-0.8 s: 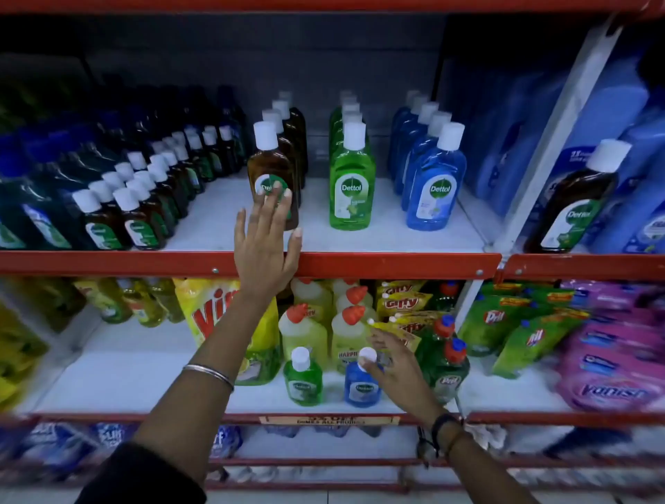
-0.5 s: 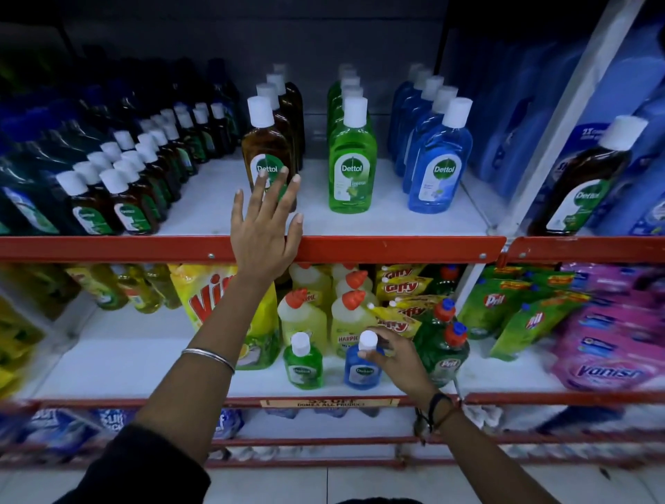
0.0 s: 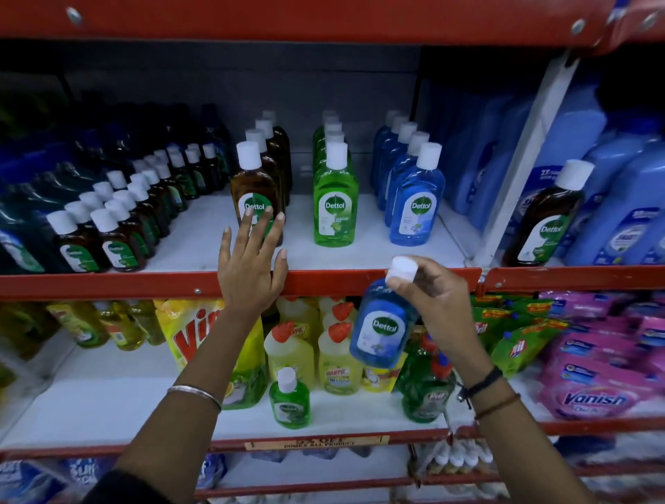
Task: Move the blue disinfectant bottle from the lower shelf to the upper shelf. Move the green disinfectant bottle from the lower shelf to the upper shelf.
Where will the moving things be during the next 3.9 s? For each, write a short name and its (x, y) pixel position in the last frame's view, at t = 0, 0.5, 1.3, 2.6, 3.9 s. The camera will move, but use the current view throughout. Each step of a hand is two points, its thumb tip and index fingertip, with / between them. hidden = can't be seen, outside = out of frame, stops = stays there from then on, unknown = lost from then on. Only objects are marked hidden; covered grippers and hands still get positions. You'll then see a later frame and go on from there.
blue Dettol disinfectant bottle: (382, 319) (432, 210) (425, 217) stops
green Dettol disinfectant bottle: (289, 401) (289, 401) (289, 401) (343, 235) (337, 221)
left hand: (281, 248)/(278, 214) (279, 249)/(275, 216) (261, 251)/(250, 217) (260, 252)/(254, 218) (260, 252)/(252, 223)
right hand: (389, 283)/(393, 264) (444, 153)/(451, 142) (369, 281)/(374, 261) (354, 181)/(360, 156) (570, 170)/(585, 159)

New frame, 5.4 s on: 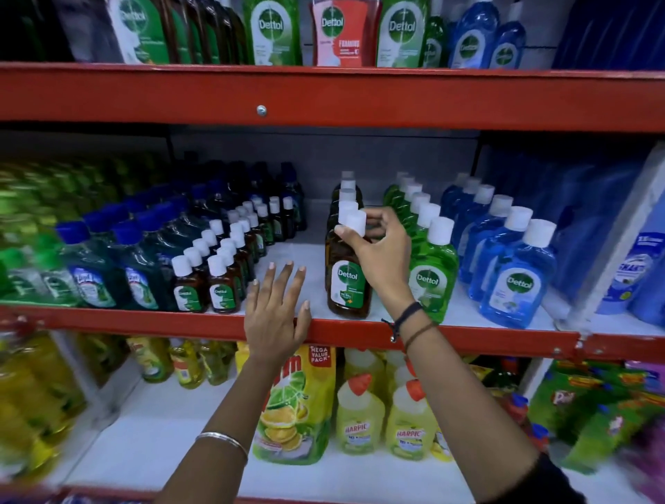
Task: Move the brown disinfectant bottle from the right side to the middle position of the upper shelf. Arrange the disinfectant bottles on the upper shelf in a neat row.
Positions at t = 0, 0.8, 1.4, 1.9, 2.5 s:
green Dettol disinfectant bottle: (431, 275) (431, 275) (431, 275) (434, 276) (449, 277)
left hand: (305, 296)/(300, 268) (325, 274)/(327, 247) (360, 292)/(353, 262) (422, 265)/(412, 244) (431, 272)/(414, 247)
right hand: (336, 224)/(357, 215) (379, 270)/(363, 262) (434, 286)/(426, 259) (474, 276)/(460, 258) (510, 270)/(487, 251)

